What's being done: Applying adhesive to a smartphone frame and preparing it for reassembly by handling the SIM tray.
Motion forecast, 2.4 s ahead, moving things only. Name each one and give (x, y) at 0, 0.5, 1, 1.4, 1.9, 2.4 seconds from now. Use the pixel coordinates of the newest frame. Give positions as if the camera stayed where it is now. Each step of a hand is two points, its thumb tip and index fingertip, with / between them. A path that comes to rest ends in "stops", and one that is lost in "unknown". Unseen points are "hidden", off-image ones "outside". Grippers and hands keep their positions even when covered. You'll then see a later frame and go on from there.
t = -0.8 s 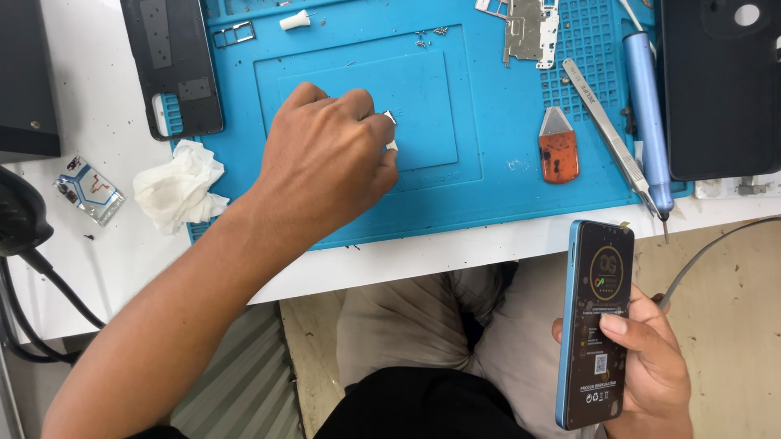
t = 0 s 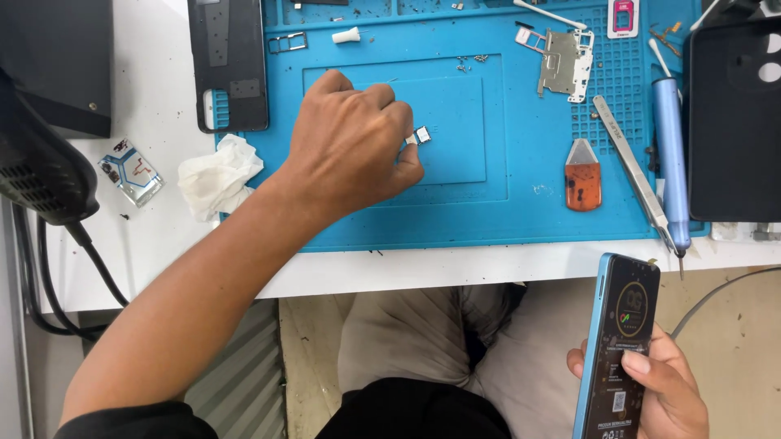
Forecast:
left hand: (405, 139)/(384, 142) (408, 135)/(385, 143) (407, 137)/(384, 147) (405, 139)/(400, 134) (409, 138)/(403, 132) (420, 129)/(400, 143)

